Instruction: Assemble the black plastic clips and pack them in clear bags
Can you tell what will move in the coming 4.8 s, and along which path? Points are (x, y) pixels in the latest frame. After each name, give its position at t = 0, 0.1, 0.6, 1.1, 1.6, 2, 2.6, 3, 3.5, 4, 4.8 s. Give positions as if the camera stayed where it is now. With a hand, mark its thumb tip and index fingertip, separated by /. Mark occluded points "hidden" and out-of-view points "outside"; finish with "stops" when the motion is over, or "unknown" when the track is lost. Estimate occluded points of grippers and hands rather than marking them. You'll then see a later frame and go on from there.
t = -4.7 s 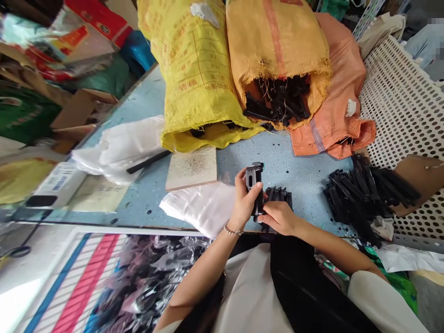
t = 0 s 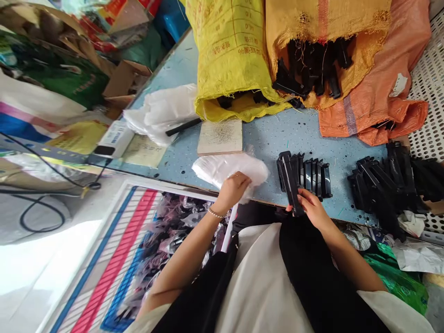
pair of black plastic clips: (290, 183) (288, 189) (265, 196) (267, 186) (228, 199) (150, 201) hidden hidden hidden hidden hidden
pair of black plastic clips: hidden hidden (284, 174) (284, 174) (284, 174) (284, 174) (279, 171) (278, 198) (264, 191) (204, 194) hidden
pair of black plastic clips: hidden hidden hidden hidden hidden hidden hidden (295, 174) (295, 174) (295, 174) (285, 163)
clear plastic bag: (244, 183) (243, 188) (250, 180) (259, 172) (231, 195) (150, 201) hidden hidden hidden hidden hidden
clear plastic bag: hidden hidden hidden hidden hidden hidden (245, 186) (244, 186) (252, 175) (206, 194) hidden
left hand: (250, 180)/(249, 187) (248, 178)/(248, 183) (242, 188)/(255, 179) (241, 200)/(253, 190) (233, 237)/(242, 221) (173, 204)/(170, 209) (247, 179)/(249, 184) (245, 177)/(247, 181) (242, 188)/(253, 174) (217, 229)/(227, 214) (245, 178)/(245, 183)
right hand: (295, 195)/(292, 200) (291, 200)/(289, 208) (271, 205)/(269, 213) (273, 198)/(266, 206) (244, 224)/(243, 224) (280, 183)/(271, 180) (293, 169)/(288, 165) (281, 213)/(281, 218) (266, 199)/(262, 206) (271, 193)/(262, 191) (295, 178)/(293, 180)

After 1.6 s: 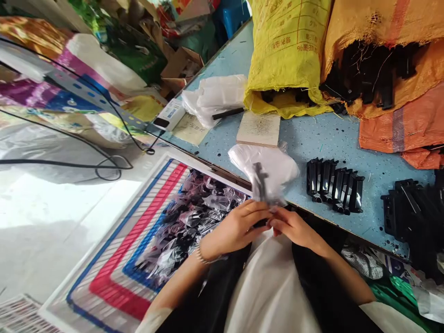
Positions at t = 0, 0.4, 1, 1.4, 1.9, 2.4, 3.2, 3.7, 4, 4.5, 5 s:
pair of black plastic clips: (261, 190) (186, 175) hidden hidden hidden hidden hidden hidden hidden hidden hidden
pair of black plastic clips: (315, 179) (315, 179) (310, 174) (306, 200) (292, 191) (240, 180) hidden hidden hidden hidden hidden
pair of black plastic clips: hidden hidden hidden (329, 180) (329, 180) (329, 180) (321, 168) (305, 198) (292, 198) (286, 183) hidden
clear plastic bag: (264, 187) (186, 175) hidden hidden hidden hidden hidden hidden hidden hidden hidden
clear plastic bag: hidden hidden (274, 181) (274, 181) (286, 172) (242, 181) hidden hidden hidden hidden hidden
clear plastic bag: hidden hidden hidden hidden hidden hidden (273, 180) (275, 180) (276, 180) (285, 180) hidden
left hand: (263, 226)/(273, 214) (204, 183)/(200, 187) (277, 175)/(277, 180) (277, 173)/(277, 177) (274, 182)/(288, 171) (246, 215)/(258, 204) (276, 174)/(275, 178) (272, 172)/(272, 169) (270, 172)/(278, 172) (292, 220)/(308, 205) (238, 186)/(239, 183)
right hand: (272, 217)/(268, 217) (311, 186)/(302, 181) (327, 175)/(321, 171) (308, 216)/(306, 221) (294, 199)/(287, 205) (301, 194)/(292, 190) (329, 185)/(324, 186) (310, 214)/(305, 219) (300, 211)/(295, 212) (289, 207)/(287, 208) (343, 176)/(328, 172)

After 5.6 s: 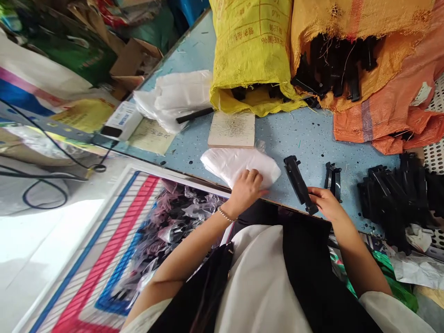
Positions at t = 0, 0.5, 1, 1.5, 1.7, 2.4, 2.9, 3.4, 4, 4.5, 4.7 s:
pair of black plastic clips: (300, 184) (278, 200) (277, 180) (204, 204) (172, 199) hidden hidden hidden hidden hidden hidden
pair of black plastic clips: (333, 180) (333, 180) (333, 180) (333, 180) (333, 180) (324, 188) (293, 201) (277, 195) (278, 192) (281, 195) (280, 190)
clear plastic bag: (257, 179) (255, 183) (274, 176) (206, 203) (172, 199) hidden hidden hidden hidden hidden hidden
clear plastic bag: hidden hidden hidden hidden hidden (257, 183) (255, 184) (266, 177) (267, 167) (273, 163) (277, 165)
left hand: (261, 180)/(260, 181) (254, 174)/(257, 173) (262, 209)/(276, 206) (213, 227)/(220, 224) (196, 212)/(196, 211) (257, 177)/(257, 181) (257, 178)/(258, 182) (256, 189)/(269, 177) (246, 194)/(258, 177) (256, 196)/(262, 177) (266, 197)/(264, 178)
right hand: (304, 195)/(299, 192) (287, 211)/(285, 215) (276, 197)/(277, 199) (278, 207)/(273, 199) (295, 194)/(289, 189) (323, 202)/(321, 204) (296, 214)/(290, 219) (277, 199)/(272, 205) (283, 205)/(274, 203) (282, 202)/(275, 204) (283, 200)/(278, 203)

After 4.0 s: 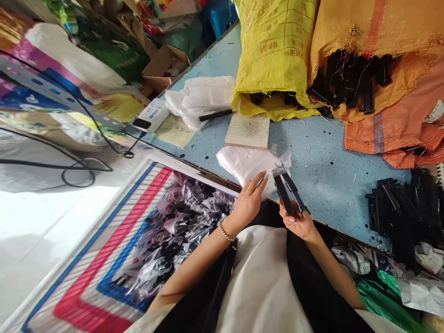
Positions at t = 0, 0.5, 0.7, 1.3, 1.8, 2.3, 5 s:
pair of black plastic clips: (289, 192) (291, 196) (291, 191) (285, 181) (229, 213) (176, 183) hidden
clear plastic bag: (279, 168) (285, 165) (289, 167) (287, 176) (240, 209) (178, 182) hidden
left hand: (257, 192)/(270, 177) (266, 195)/(275, 177) (276, 197)/(277, 177) (286, 212)/(292, 195) (234, 217)/(242, 205) (186, 186)/(183, 181) (344, 57)/(337, 64)
right hand: (292, 205)/(283, 204) (292, 203)/(284, 205) (293, 201)/(287, 204) (290, 201)/(294, 194) (272, 222)/(268, 223) (287, 200)/(287, 200) (375, 83)/(383, 79)

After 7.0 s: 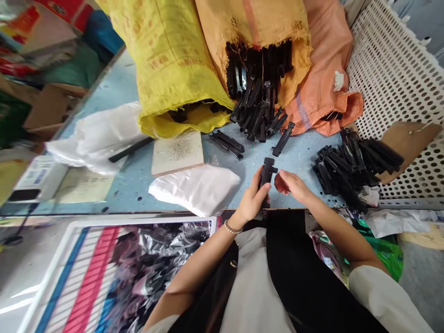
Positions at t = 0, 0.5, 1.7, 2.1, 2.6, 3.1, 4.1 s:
black plastic clip: (283, 139) (283, 139) (252, 173) (246, 170) (255, 179) (250, 175) (266, 189)
black plastic clip: (227, 143) (227, 143) (227, 143) (227, 143) (227, 143) (227, 143) (244, 169)
left hand: (268, 183)/(261, 167) (262, 178)/(263, 171) (257, 163)/(255, 167) (253, 166)/(248, 162) (258, 165)/(257, 170) (254, 165)/(251, 167) (248, 166)/(247, 159)
right hand: (277, 174)/(276, 188) (270, 181)/(272, 187) (257, 193)/(265, 195) (256, 191)/(263, 200) (258, 199)/(265, 205) (256, 196)/(263, 206) (255, 163)/(261, 164)

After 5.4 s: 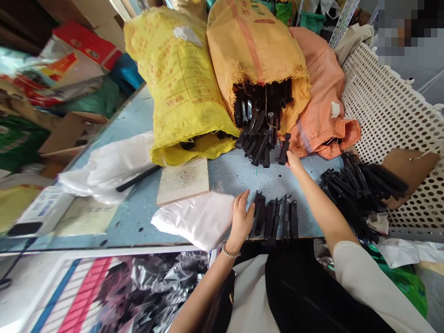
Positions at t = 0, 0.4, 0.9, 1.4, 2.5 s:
black plastic clip: (284, 149) (268, 206) (258, 211) (262, 227) (257, 216)
left hand: (252, 203)/(250, 191) (271, 199)/(276, 192) (264, 210)/(270, 197) (269, 208)/(270, 213) (257, 205)/(255, 192)
right hand: (283, 149)/(278, 156) (277, 204)/(276, 209) (267, 213)/(265, 224) (273, 197)/(275, 201) (268, 171)/(272, 168)

